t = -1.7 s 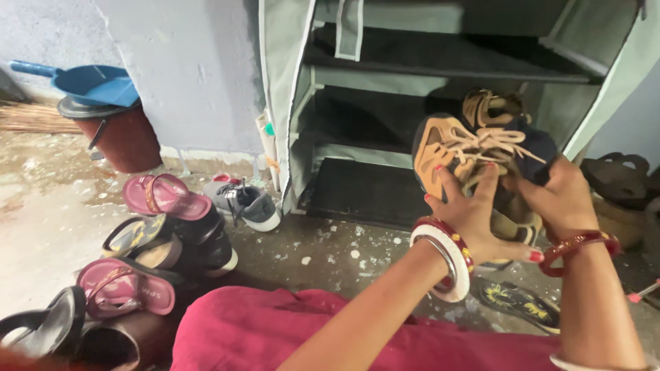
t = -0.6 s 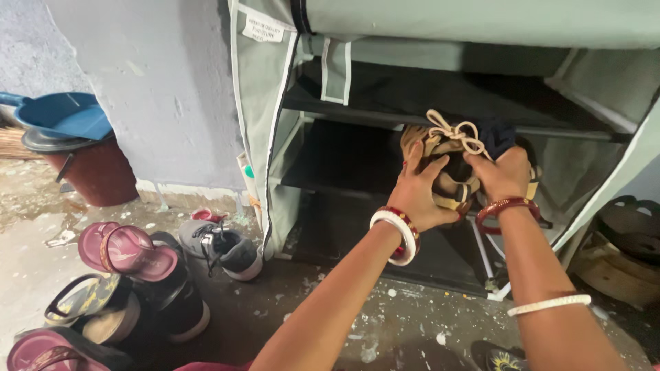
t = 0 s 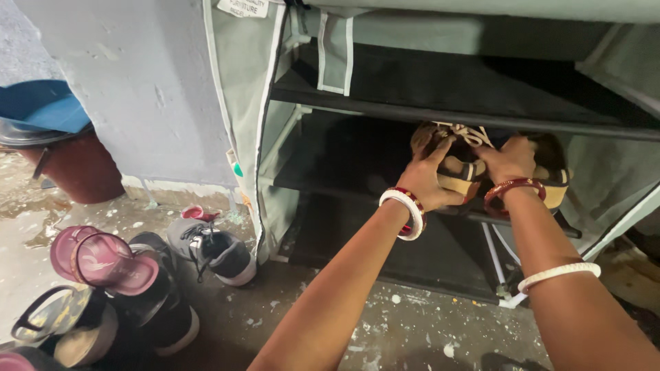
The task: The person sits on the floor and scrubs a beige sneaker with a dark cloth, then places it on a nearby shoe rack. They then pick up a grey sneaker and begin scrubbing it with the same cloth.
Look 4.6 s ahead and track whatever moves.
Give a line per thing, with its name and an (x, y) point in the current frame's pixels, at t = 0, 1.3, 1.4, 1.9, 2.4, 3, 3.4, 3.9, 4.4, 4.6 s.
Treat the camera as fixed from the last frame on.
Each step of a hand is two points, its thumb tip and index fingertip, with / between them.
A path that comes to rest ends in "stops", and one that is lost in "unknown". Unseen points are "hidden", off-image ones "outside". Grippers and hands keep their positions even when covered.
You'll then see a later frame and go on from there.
beige sneaker with tied laces: (450, 163) (445, 163) (446, 161) (446, 159) (453, 163) (453, 163) (454, 160) (458, 152) (462, 143) (462, 143)
second beige sneaker: (544, 170) (520, 182) (523, 185) (538, 182) (539, 187) (537, 188) (534, 182) (548, 177) stops
dark navy cloth: (497, 139) (503, 145) (516, 150) (536, 168) (538, 167) (540, 164) (550, 166) (510, 222) (441, 239) (415, 243)
left hand: (462, 200)/(449, 137) (478, 209)/(439, 138) (480, 209)/(445, 144) (481, 206)/(458, 152) (493, 206)/(466, 156) (494, 208)/(464, 149) (494, 215)/(461, 146) (499, 210)/(464, 171) (442, 242)/(427, 224) (405, 243)/(393, 230)
right hand: (475, 150)/(497, 159) (497, 154)/(519, 139) (513, 165)/(536, 149) (515, 197)/(561, 166) (515, 193)/(564, 146) (528, 189)/(566, 155) (542, 190)/(578, 183) (486, 235)/(529, 207) (427, 254)/(436, 231) (401, 254)/(409, 233)

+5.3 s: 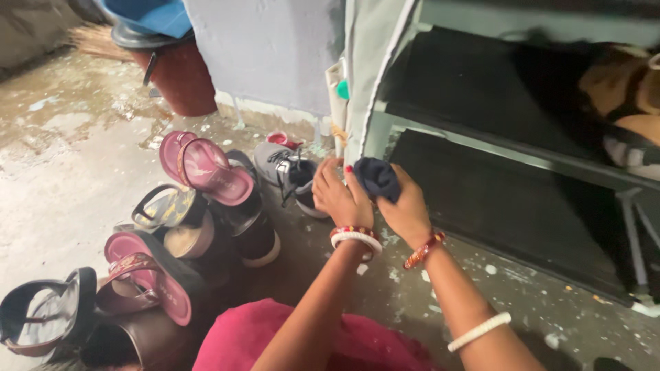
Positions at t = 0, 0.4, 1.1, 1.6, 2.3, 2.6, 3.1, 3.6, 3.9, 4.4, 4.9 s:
dark navy cloth: (377, 178) (340, 176) (350, 191) (415, 221) (532, 275) (557, 294) (589, 262) (525, 272) (549, 288) (561, 299) (559, 306)
grey sneaker with white sole: (292, 176) (292, 171) (305, 189) (360, 234) (488, 257) (524, 283) (519, 287) (512, 276) (530, 283) (542, 288) (555, 297)
left hand: (349, 171)/(338, 159) (327, 172)/(325, 169) (337, 187)/(339, 195) (410, 236)/(403, 245) (546, 283)/(515, 293) (580, 312)/(542, 320) (528, 308)/(514, 254) (508, 302)/(502, 250) (508, 294)/(533, 257) (523, 305)/(549, 262) (535, 351)/(557, 284)
right hand: (377, 194)/(375, 172) (350, 190)/(337, 156) (354, 211)/(351, 202) (408, 244)/(406, 234) (503, 288)/(517, 278) (530, 306)/(551, 304) (570, 271)/(610, 255) (528, 273)/(522, 257) (555, 292)/(553, 286) (558, 307)/(564, 293) (547, 303)/(552, 291)

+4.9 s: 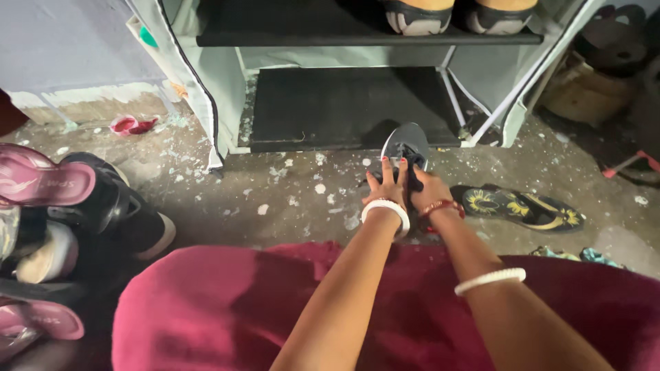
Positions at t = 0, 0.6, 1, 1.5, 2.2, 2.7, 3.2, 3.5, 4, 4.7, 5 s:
dark navy cloth: (416, 177) (413, 159) (446, 191) (437, 166) (439, 159) (436, 171) (419, 154) (413, 132) (434, 160) (403, 138) (422, 151)
grey sneaker with white sole: (404, 170) (419, 171) (417, 170) (414, 168) (402, 166) (401, 167) stops
left hand: (404, 218)/(403, 159) (420, 205)/(398, 153) (420, 209)/(392, 154) (422, 208)/(393, 155) (419, 205)/(385, 156) (420, 208)/(386, 157) (417, 207)/(386, 157) stops
right hand: (406, 179)/(408, 168) (415, 167)/(410, 155) (455, 177)/(443, 175) (452, 170)/(438, 155) (443, 162)/(436, 147) (454, 174)/(443, 161) (436, 156)/(415, 145) (432, 140)/(418, 126) (438, 162)/(433, 145) (413, 135)/(394, 127) (431, 163)/(428, 146)

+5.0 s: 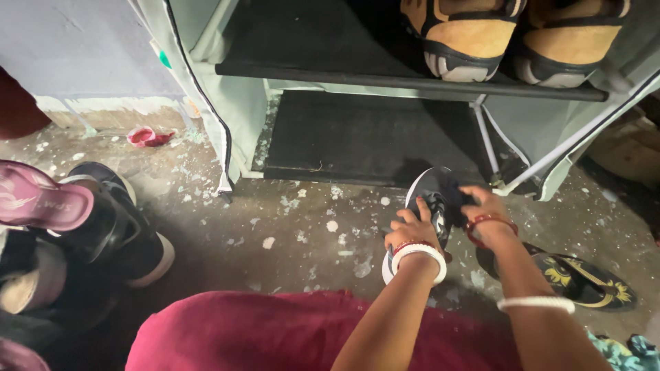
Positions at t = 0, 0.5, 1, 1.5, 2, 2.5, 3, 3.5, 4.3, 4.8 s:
dark navy cloth: (456, 196) (447, 205) (467, 216) (477, 235) (470, 248) (452, 264) (453, 223) (455, 221) (483, 213) (442, 203)
grey sneaker with white sole: (427, 214) (430, 217) (436, 218) (434, 223) (434, 221) (434, 221) (435, 219) (434, 218) (438, 221) (444, 228)
left hand: (444, 258)/(416, 198) (440, 254)/(416, 198) (447, 261)/(419, 198) (425, 252)/(396, 205) (411, 231)/(402, 221) (414, 231)/(403, 220) (413, 229)/(402, 219) (412, 231)/(402, 220) (424, 241)/(401, 215) (425, 231)/(420, 222)
right hand: (465, 211)/(463, 190) (450, 209)/(448, 190) (472, 226)/(469, 208) (470, 230)/(464, 210) (476, 246)/(470, 242) (459, 270)/(459, 263) (449, 236)/(457, 224) (453, 222)/(466, 205) (480, 223)/(484, 210) (465, 205)/(442, 197)

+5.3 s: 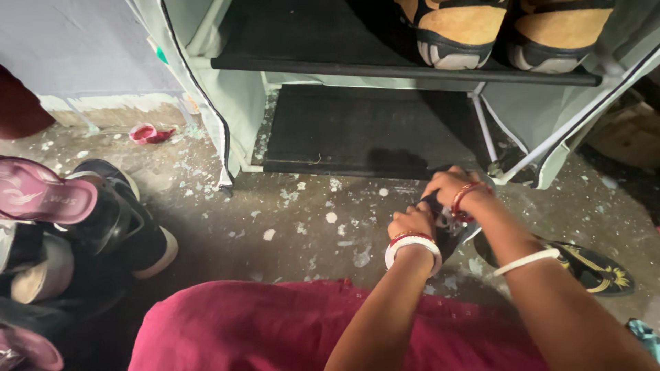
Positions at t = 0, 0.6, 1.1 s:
right hand: (443, 195)/(426, 199) (446, 190)/(427, 192) (455, 189)/(437, 183)

